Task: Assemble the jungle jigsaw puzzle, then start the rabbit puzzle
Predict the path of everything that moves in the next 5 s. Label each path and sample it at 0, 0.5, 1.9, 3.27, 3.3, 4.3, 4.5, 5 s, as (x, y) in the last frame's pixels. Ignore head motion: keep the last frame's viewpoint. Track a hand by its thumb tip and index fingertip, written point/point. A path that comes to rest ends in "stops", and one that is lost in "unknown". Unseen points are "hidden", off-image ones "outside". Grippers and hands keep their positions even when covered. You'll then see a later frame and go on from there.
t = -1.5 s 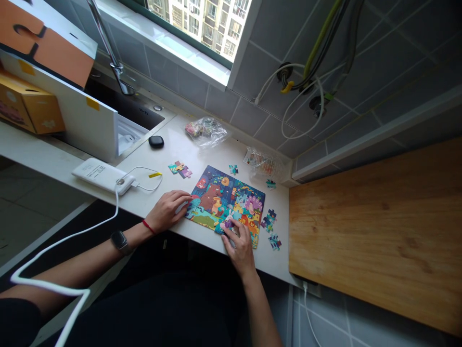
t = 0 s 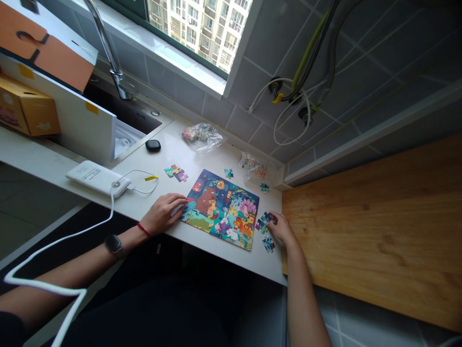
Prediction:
dark blue puzzle piece: (267, 217) (265, 212) (241, 203) (239, 199) (240, 199) hidden hidden hidden
left hand: (184, 207)/(190, 204) (184, 207)/(189, 205) (183, 206)/(187, 205) (183, 207)/(188, 205) (183, 207)/(188, 205) (189, 222)/(195, 201) (188, 221)/(195, 202) (187, 213)/(192, 198)
right hand: (267, 222)/(267, 213) (268, 211)/(266, 207) (237, 207)/(237, 199) (235, 202)/(236, 198) (235, 203)/(235, 198) (260, 235)/(260, 226) (261, 234)/(260, 226) (265, 231)/(264, 224)

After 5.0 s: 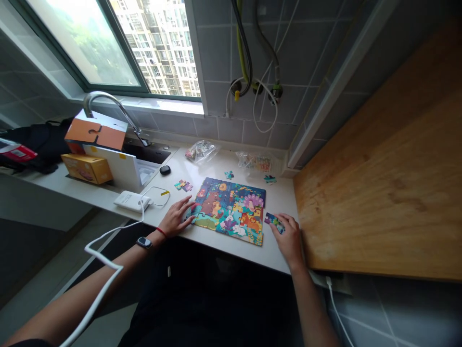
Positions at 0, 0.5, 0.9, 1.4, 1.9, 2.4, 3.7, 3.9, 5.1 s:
purple and green puzzle piece: (272, 220) (275, 216) (277, 216) (266, 222) (260, 224) (259, 224) (260, 224) (260, 224) hidden
blue leaf-patterned puzzle piece: (276, 232) (276, 232) (276, 232) hidden hidden hidden (275, 230) (269, 225) (245, 222)
right hand: (272, 221)/(273, 215) (277, 217)/(276, 215) (279, 217)/(278, 217) (269, 225)/(264, 222) (260, 227)/(258, 224) (259, 229)/(256, 224) (276, 231)/(275, 221) (270, 225)/(266, 224) (249, 228)/(248, 220)

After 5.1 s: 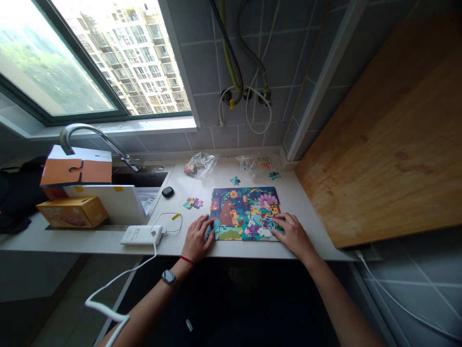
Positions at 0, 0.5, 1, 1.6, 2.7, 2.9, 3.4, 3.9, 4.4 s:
blue leaf-patterned puzzle piece: (269, 223) (265, 222) (265, 222) (266, 218) (256, 208) (256, 207) (263, 206) (262, 210) (262, 211)
right hand: (272, 228)/(269, 220) (271, 224)/(265, 219) (272, 225)/(265, 220) (271, 217)/(263, 212) (257, 211)/(253, 204) (258, 206)/(254, 200) (267, 206)/(265, 204) (263, 210)/(267, 213) (264, 210)/(264, 208)

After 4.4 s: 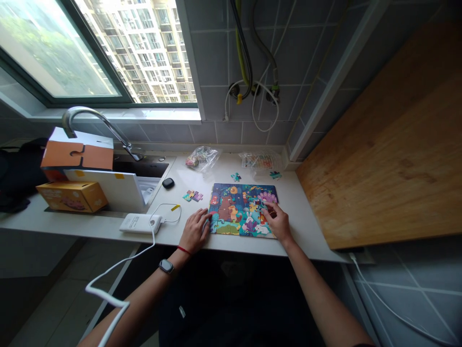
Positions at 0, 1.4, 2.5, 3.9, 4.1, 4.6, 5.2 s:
blue leaf-patterned puzzle piece: (261, 208) (220, 227) stops
right hand: (263, 208)/(263, 205) (221, 221)/(218, 222) (220, 222)/(219, 223) (221, 237)/(218, 232) (214, 244)/(215, 231) (210, 253)/(214, 234) (210, 246)/(212, 231)

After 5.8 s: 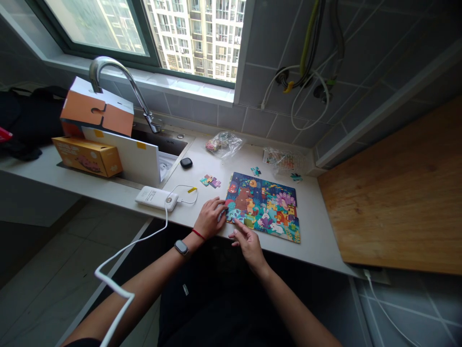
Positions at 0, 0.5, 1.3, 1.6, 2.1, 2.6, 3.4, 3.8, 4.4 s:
left hand: (224, 213)/(229, 209) (224, 213)/(229, 209) (226, 216)/(231, 210) (226, 217)/(231, 211) (225, 214)/(230, 208) (218, 214)/(228, 208) (233, 223)/(234, 208) stops
right hand: (233, 229)/(231, 219) (232, 226)/(231, 215) (240, 224)/(234, 214) (237, 227)/(234, 214) (237, 230)/(233, 215) (242, 232)/(234, 216) (257, 229)/(260, 213) (283, 234)/(288, 219) (285, 233)/(288, 219)

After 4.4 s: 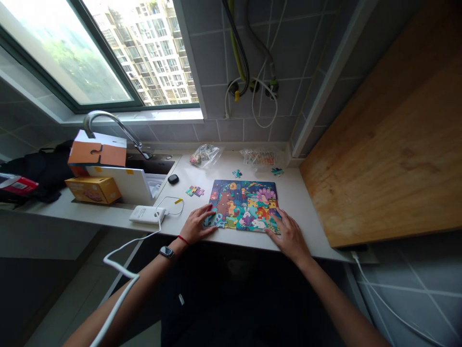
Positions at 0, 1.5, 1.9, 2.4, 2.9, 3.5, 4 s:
green and orange puzzle piece: (191, 191) (191, 191) (191, 192) (193, 196) (193, 201) (228, 217) (229, 218)
left hand: (215, 226)/(215, 213) (191, 197)/(191, 185) (193, 200)/(191, 186) (196, 203)/(193, 195) (196, 198)/(192, 196) (231, 217)/(231, 211) (227, 228)/(231, 216)

